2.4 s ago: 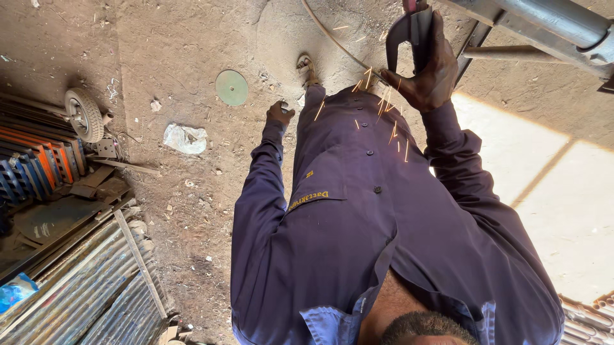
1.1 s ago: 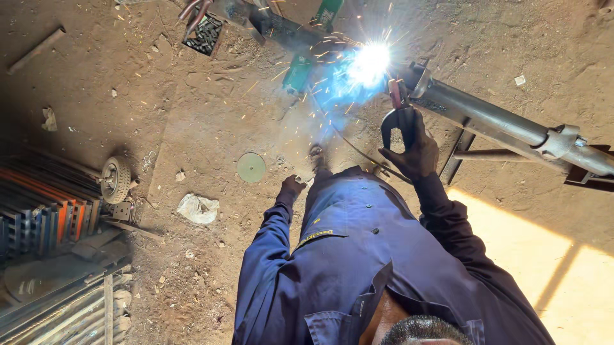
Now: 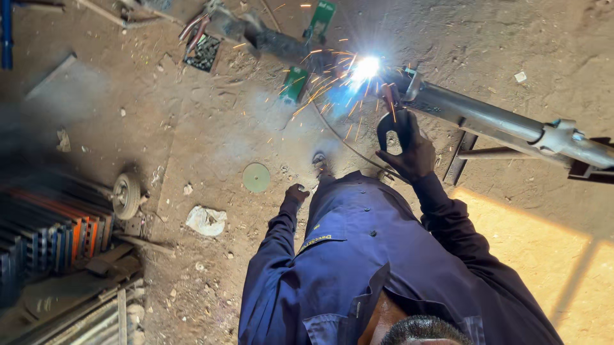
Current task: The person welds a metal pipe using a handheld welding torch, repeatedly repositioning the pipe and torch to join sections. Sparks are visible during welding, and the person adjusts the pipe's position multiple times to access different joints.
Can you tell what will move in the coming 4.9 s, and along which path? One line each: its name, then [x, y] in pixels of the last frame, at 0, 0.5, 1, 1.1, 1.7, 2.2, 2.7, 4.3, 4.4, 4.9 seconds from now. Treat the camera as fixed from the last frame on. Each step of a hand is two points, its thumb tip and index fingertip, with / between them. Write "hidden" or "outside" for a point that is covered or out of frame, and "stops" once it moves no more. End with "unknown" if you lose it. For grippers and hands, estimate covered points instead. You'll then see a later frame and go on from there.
black and red welding electrode holder: [398, 123] [391, 119] [381, 116] [377, 114] [367, 108] [376, 115] [382, 136] [369, 171] [366, 168] [340, 153]
left hand: [316, 187]/[306, 181] [314, 187]/[304, 182] [313, 191]/[305, 186] [313, 192]/[303, 187] [307, 196]/[298, 192] [311, 196]/[299, 189] [306, 184]/[297, 177] [302, 103]/[301, 80] [283, 111]/[275, 91] unknown
right hand: [377, 153]/[413, 108] [373, 152]/[405, 107] [365, 149]/[397, 102] [362, 148]/[394, 101] [352, 143]/[383, 95] [360, 145]/[392, 100] [366, 166]/[394, 122] [355, 186]/[363, 183] [353, 185]/[361, 182] [323, 170]/[329, 166]

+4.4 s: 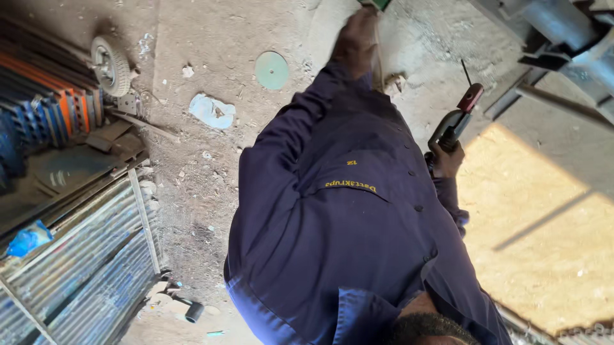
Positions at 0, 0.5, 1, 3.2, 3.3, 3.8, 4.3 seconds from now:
black and red welding electrode holder: [454, 125] [438, 109] [409, 107] [420, 91] [416, 87] [406, 86] [404, 83]
right hand: [432, 142]/[440, 139] [410, 125]/[418, 121] [408, 107]/[401, 96] [380, 109]/[388, 85] [380, 108]/[387, 85] [371, 107]/[379, 95] [368, 100]/[375, 80]

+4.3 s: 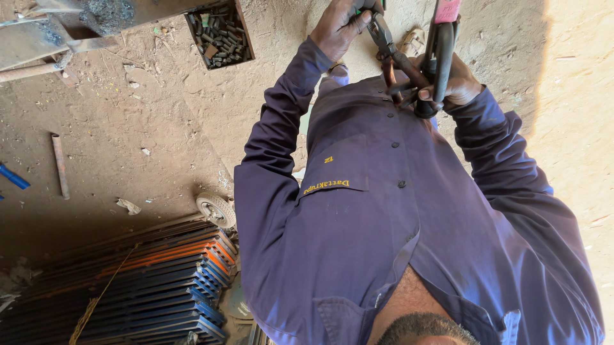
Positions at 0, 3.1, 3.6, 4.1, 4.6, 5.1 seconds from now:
black and red welding electrode holder: [439, 56] [451, 8] [451, 11] outside outside outside
red-handled pliers: [386, 48] hidden hidden outside outside outside
right hand: [421, 95]/[410, 74] [416, 49]/outside [417, 51]/outside [415, 43]/outside [416, 29]/outside [414, 28]/outside

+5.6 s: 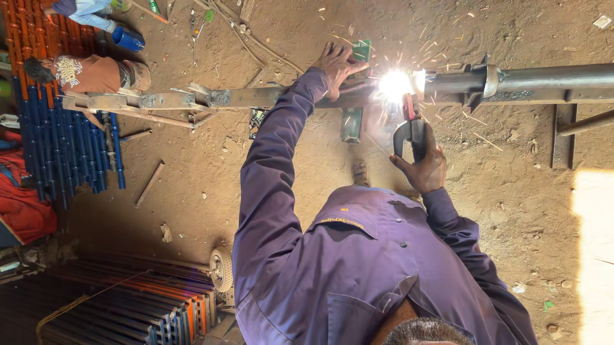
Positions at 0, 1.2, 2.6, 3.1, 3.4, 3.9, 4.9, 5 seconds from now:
black and red welding electrode holder: [413, 132] [409, 133] [412, 177] [375, 162] [381, 159] [382, 154] [389, 155] [390, 156]
red-handled pliers: [356, 86] [351, 88] [296, 92] [321, 78] [329, 78] [335, 83] stops
left hand: [329, 92]/[368, 63] [328, 94]/[367, 64] [305, 98]/[297, 94] [325, 94]/[319, 83] [332, 98]/[326, 91] [338, 102]/[333, 93] stops
right hand: [392, 159]/[430, 122] [389, 159]/[427, 124] [405, 194]/[420, 178] [364, 177]/[386, 167] [369, 171]/[391, 163] [372, 165]/[395, 159] [375, 165]/[402, 163] [376, 166]/[403, 164]

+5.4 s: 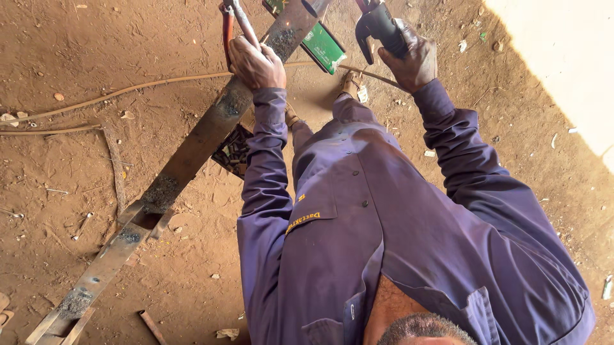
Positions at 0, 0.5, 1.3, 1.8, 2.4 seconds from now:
black and red welding electrode holder: [379, 25] [377, 23] [366, 21] stops
red-handled pliers: [235, 19] [233, 13] [222, 4] stops
left hand: [261, 42]/[248, 44] [261, 41]/[245, 39] [250, 36]/[238, 37] stops
right hand: [379, 51]/[394, 24] [380, 50]/[394, 23] [367, 47]/[381, 23] [365, 48]/[380, 31] [363, 46]/[380, 16]

